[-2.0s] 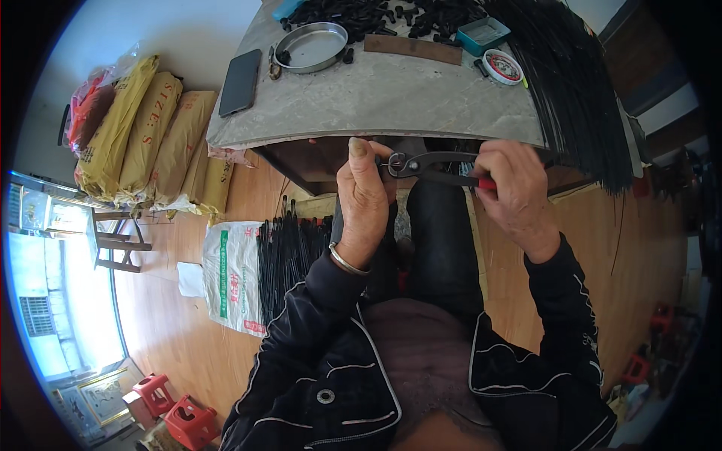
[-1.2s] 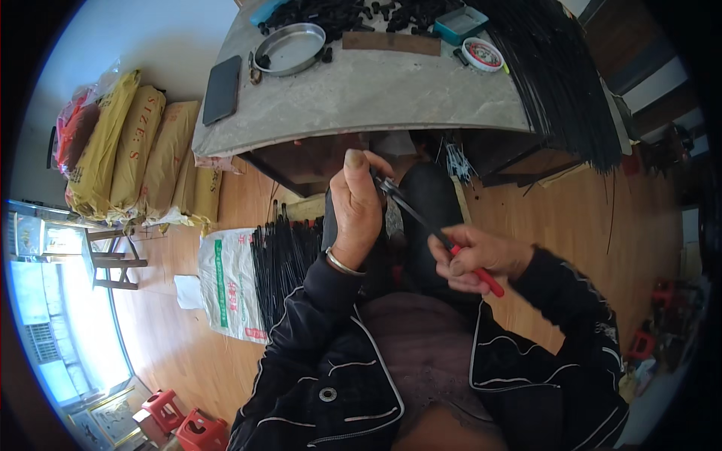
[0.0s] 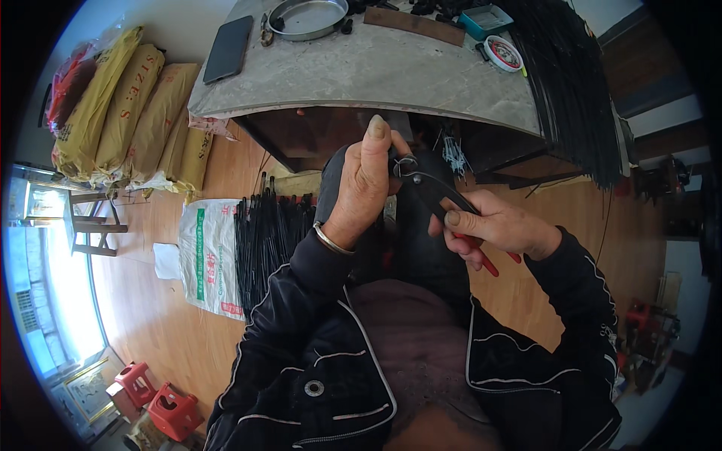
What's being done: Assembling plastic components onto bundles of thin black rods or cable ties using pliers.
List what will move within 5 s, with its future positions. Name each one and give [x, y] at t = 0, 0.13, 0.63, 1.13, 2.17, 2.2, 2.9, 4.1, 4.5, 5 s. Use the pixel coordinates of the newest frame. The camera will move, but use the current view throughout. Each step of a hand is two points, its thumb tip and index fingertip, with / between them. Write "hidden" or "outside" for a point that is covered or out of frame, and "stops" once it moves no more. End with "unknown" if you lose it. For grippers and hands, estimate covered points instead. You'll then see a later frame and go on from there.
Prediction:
red-handled pliers: [446, 206] [444, 208] [435, 162] [505, 46] [516, 34] [516, 34] [508, 45] [425, 111] [407, 103] [389, 129]
bundle of black rods with plastic end fitting: [393, 165] [394, 166] [386, 154] [379, 151] [384, 160] [384, 161] hidden [375, 141] [378, 150] [375, 161]
left hand: [370, 116]/[403, 164] [373, 118]/[406, 165] [351, 122]/[391, 143] [360, 114]/[398, 144] [363, 121]/[407, 154] [364, 121]/[407, 155] unknown
right hand: [445, 214]/[438, 235] [439, 212]/[440, 243] [444, 163]/[453, 153] [509, 63]/[516, 64] [510, 42]/[520, 53] [511, 42]/[521, 53] [508, 66]/[520, 65] [396, 119]/[393, 135] [392, 112]/[396, 115] [369, 132]/[392, 117]

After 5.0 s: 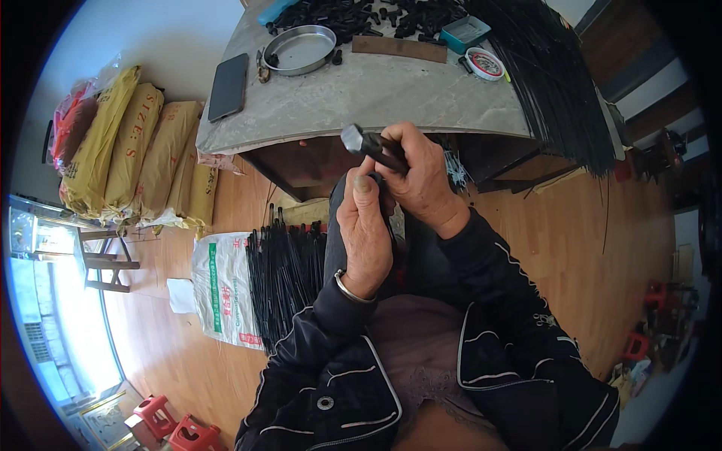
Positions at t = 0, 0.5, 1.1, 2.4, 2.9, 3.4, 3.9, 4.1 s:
red-handled pliers: [387, 152] [369, 170] [392, 142] [417, 164] [414, 164] [432, 220] [454, 236] [436, 209]
bundle of black rods with plastic end fitting: [378, 183] [364, 196] [376, 192] [384, 181] [384, 183] [361, 182] [391, 202] [393, 197]
left hand: [357, 176]/[382, 158] [348, 184]/[378, 169] [359, 183]/[377, 156] [365, 172]/[383, 152] [364, 171]/[382, 152] [335, 155]/[387, 168] [372, 164]/[411, 202] [371, 160]/[410, 195]
right hand: [370, 157]/[389, 140] [359, 164]/[373, 150] [377, 152]/[378, 161] [394, 164]/[392, 180] [390, 166]/[387, 178] [417, 229]/[397, 214] [435, 247]/[433, 251] [442, 219]/[446, 208]

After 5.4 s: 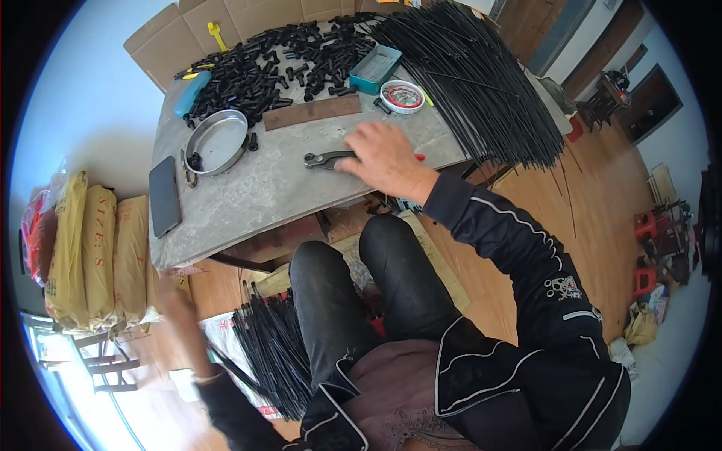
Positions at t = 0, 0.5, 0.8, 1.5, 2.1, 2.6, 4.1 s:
bundle of black rods with plastic end fitting: [226, 361] [278, 327] hidden hidden hidden hidden hidden
small red lid of metal clips: [402, 96] [392, 97] [395, 96] [374, 126] [381, 130] stops
white round lid: [402, 98] [402, 98] [402, 98] [402, 98] [405, 99] [414, 95] [380, 110]
left hand: [173, 289]/[174, 281] [284, 287]/[281, 282] [322, 274]/[319, 267] [351, 280]/[350, 276] [350, 279]/[349, 276] [349, 279]/[350, 276] [348, 73]/[372, 86]
right hand: [345, 162]/[356, 143] [400, 96]/[404, 95] [401, 100]/[406, 101] [382, 139]/[387, 136] [424, 95]/[432, 94] [436, 95]/[441, 93] [392, 101]/[397, 97]

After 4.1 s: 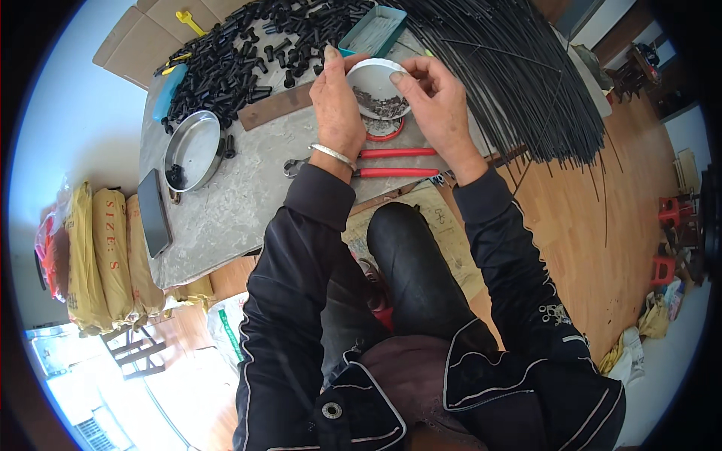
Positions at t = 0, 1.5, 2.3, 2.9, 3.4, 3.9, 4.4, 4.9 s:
small red lid of metal clips: [384, 127] [384, 127] [384, 127] [384, 127] [377, 118] [404, 62] stops
white round lid: [379, 89] [385, 111] [389, 98] [409, 64] stops
bunch of bare thin black rods: hidden hidden hidden hidden hidden hidden [526, 59] [505, 11]
left hand: [331, 47]/[368, 59] [321, 50]/[346, 78] [315, 48]/[348, 63] [302, 49]/[336, 58] [301, 50]/[335, 60] [297, 55]/[329, 64] stops
right hand: [394, 78]/[401, 71] [406, 126]/[412, 105] [428, 111]/[432, 92] [445, 72]/[459, 53] [385, 135]/[390, 94] [403, 72]/[417, 50] [526, 63]/[541, 60] [506, 15]/[520, 16]

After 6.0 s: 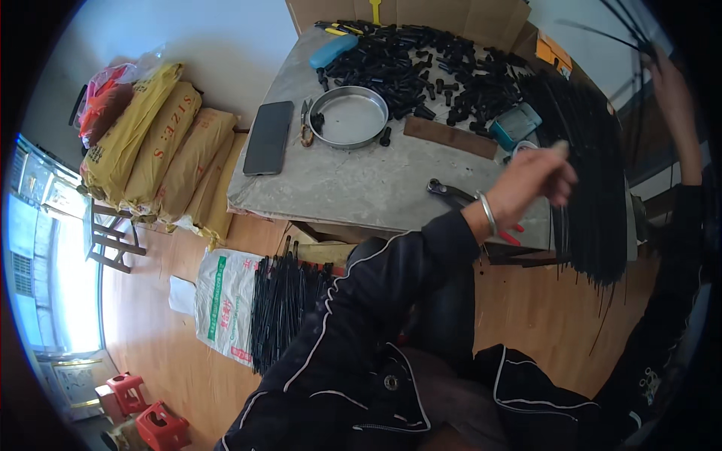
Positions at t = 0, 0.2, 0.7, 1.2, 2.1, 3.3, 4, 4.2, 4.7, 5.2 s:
bunch of bare thin black rods: [555, 96] [528, 69] outside [428, 76] [497, 32] [476, 106] [498, 156] [453, 178] [443, 190] [452, 191]
left hand: [554, 142]/[563, 174] [569, 99]/[571, 101] outside outside/[442, 18] [520, 36]/[492, 46] [489, 51]/[497, 73] [517, 146]/[526, 139] [502, 208]/[514, 206] [455, 201]/[464, 196] [456, 201]/[463, 199]

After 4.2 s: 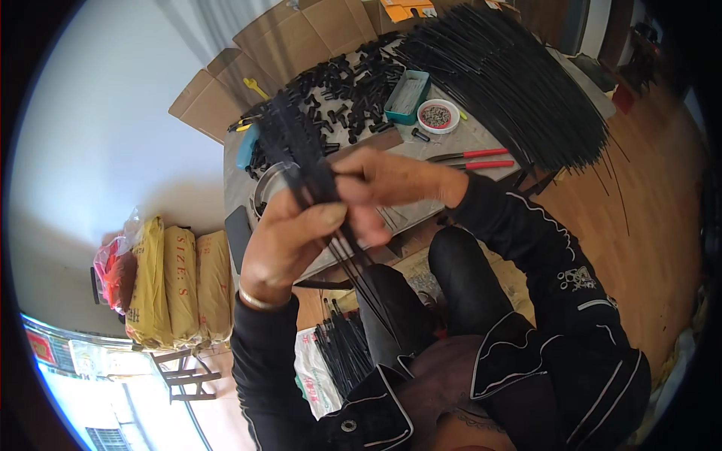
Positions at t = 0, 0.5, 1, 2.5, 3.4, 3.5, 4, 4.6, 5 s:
bunch of bare thin black rods: [322, 203] [376, 197] [373, 196] [370, 204] [367, 192] [363, 193] [367, 193] [360, 193] [361, 193]
left hand: [332, 211]/[364, 194] [389, 199]/[399, 188] [386, 200]/[398, 192] [377, 245]/[348, 184] [376, 172]/[387, 159] [370, 174]/[381, 160] [368, 172]/[379, 157] [359, 164]/[371, 149] [361, 165]/[372, 149]
right hand: [340, 202]/[326, 184] [380, 138]/[357, 120] [338, 141]/[323, 148] [359, 216]/[347, 216] [408, 101]/[405, 102] [404, 102]/[403, 103] [397, 80]/[399, 78] [407, 142]/[385, 137] [408, 146]/[375, 141]

